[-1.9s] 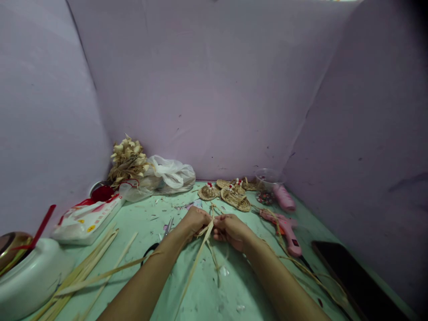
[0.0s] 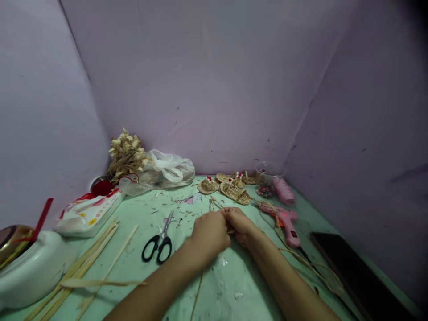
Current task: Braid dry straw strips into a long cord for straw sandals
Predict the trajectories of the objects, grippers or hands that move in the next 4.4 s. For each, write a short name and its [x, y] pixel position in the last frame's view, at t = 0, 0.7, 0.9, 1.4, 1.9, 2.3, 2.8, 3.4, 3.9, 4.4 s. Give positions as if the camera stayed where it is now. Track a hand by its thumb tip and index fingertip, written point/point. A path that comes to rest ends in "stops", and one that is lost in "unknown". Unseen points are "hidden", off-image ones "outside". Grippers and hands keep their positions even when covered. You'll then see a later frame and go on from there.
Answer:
braided straw cord: [218, 208] [213, 216] [215, 216] [211, 218] [213, 216] [213, 217] [215, 215] [214, 217] [215, 220] [215, 224]
left hand: [223, 227]/[223, 229] [215, 220]/[216, 222] [214, 219]/[215, 221] [212, 219]/[212, 223] [214, 219]/[213, 221] [212, 223]/[210, 227] [216, 233]/[218, 238] [214, 222]/[216, 224] [229, 228]/[228, 218] [171, 271]/[164, 288]
right hand: [218, 219]/[218, 218] [216, 219]/[216, 218] [219, 218]/[221, 220] [215, 225]/[215, 228] [215, 220]/[216, 219] stops

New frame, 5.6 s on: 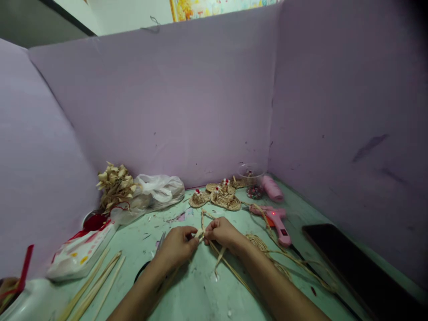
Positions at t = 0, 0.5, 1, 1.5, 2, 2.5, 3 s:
flat dry straw strip: [167, 279] [172, 275] [170, 284] [166, 299] [193, 290] [198, 287] [199, 283]
left hand: [197, 240]/[199, 237] [200, 235]/[198, 246] [199, 240]/[197, 246] [196, 239]/[198, 244] [200, 237]/[207, 243] [205, 238]/[205, 242] [193, 229]/[190, 230]

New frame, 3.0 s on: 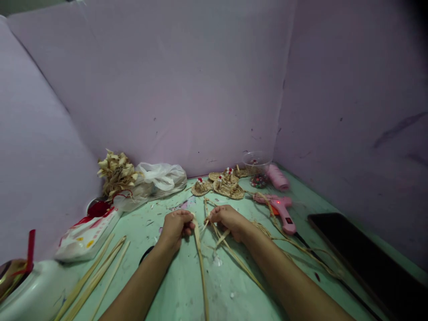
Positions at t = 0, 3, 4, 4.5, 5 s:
black-handled scissors: [147, 253] [174, 226] [178, 231] [172, 231] [149, 215]
flat dry straw strip: [202, 267] [229, 253] [228, 257] [229, 258] [230, 260]
left hand: [195, 216]/[192, 217] [175, 219]/[187, 225] [184, 232]/[190, 230] [179, 229]/[182, 226] [145, 230]/[149, 227]

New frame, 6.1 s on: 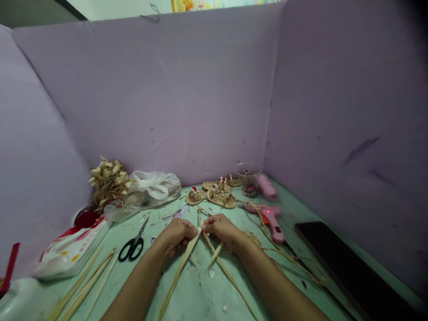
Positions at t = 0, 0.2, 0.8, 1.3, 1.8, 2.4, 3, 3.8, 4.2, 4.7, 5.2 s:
flat dry straw strip: [179, 272] [182, 273] [175, 275] [178, 276] [184, 271] [185, 276] [175, 278] [173, 282] [169, 279] [168, 272] [172, 271]
left hand: [200, 232]/[195, 235] [200, 231]/[196, 234] [199, 230]/[199, 232] [202, 227]/[200, 232] [195, 223]/[192, 229] [202, 226]/[200, 234] [198, 230]/[200, 235] [196, 229]/[198, 234] [190, 235]/[191, 237] [194, 231]/[192, 235] [196, 233]/[197, 232]

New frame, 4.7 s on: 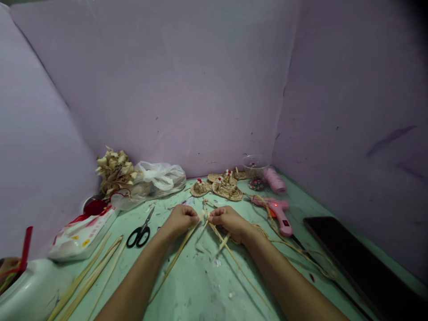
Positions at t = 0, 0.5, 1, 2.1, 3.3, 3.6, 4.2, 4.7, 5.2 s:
flat dry straw strip: [174, 259] [178, 258] [185, 266] [186, 272] [184, 273] [192, 275] [191, 276] stops
left hand: [199, 222]/[197, 225] [201, 224]/[203, 223] [206, 221]/[205, 226] [207, 221]/[206, 222] [203, 225]/[202, 227] [201, 225]/[199, 226] [202, 222]/[201, 225] [204, 226]/[204, 229] [202, 226]/[205, 229]
right hand: [208, 220]/[208, 222] [207, 220]/[208, 222] [208, 219]/[209, 220] [208, 218]/[210, 218] [212, 226]/[209, 227] [205, 234]/[203, 231] [208, 213]/[209, 215] [208, 225]/[208, 228] [207, 225]/[206, 226]

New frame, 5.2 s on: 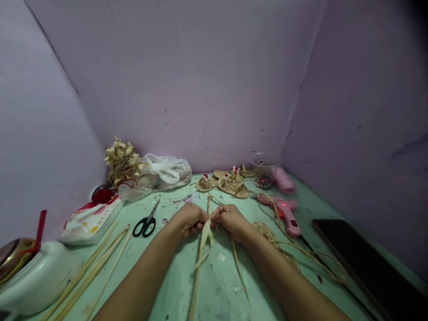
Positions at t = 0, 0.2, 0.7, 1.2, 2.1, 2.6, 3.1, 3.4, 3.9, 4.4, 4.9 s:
flat dry straw strip: [199, 270] [211, 268] [216, 271] [216, 272] [215, 272] [245, 268] [248, 262] [245, 256] [245, 271] [243, 280] [255, 279]
left hand: [208, 221]/[211, 223] [209, 220]/[209, 219] [210, 224]/[212, 224] [210, 222]/[208, 222] [209, 216]/[204, 219] [212, 218]/[207, 220] [212, 219]/[209, 221] [211, 221]/[211, 221] [209, 225]/[207, 226] [220, 235]/[218, 237] [214, 225]/[214, 229]

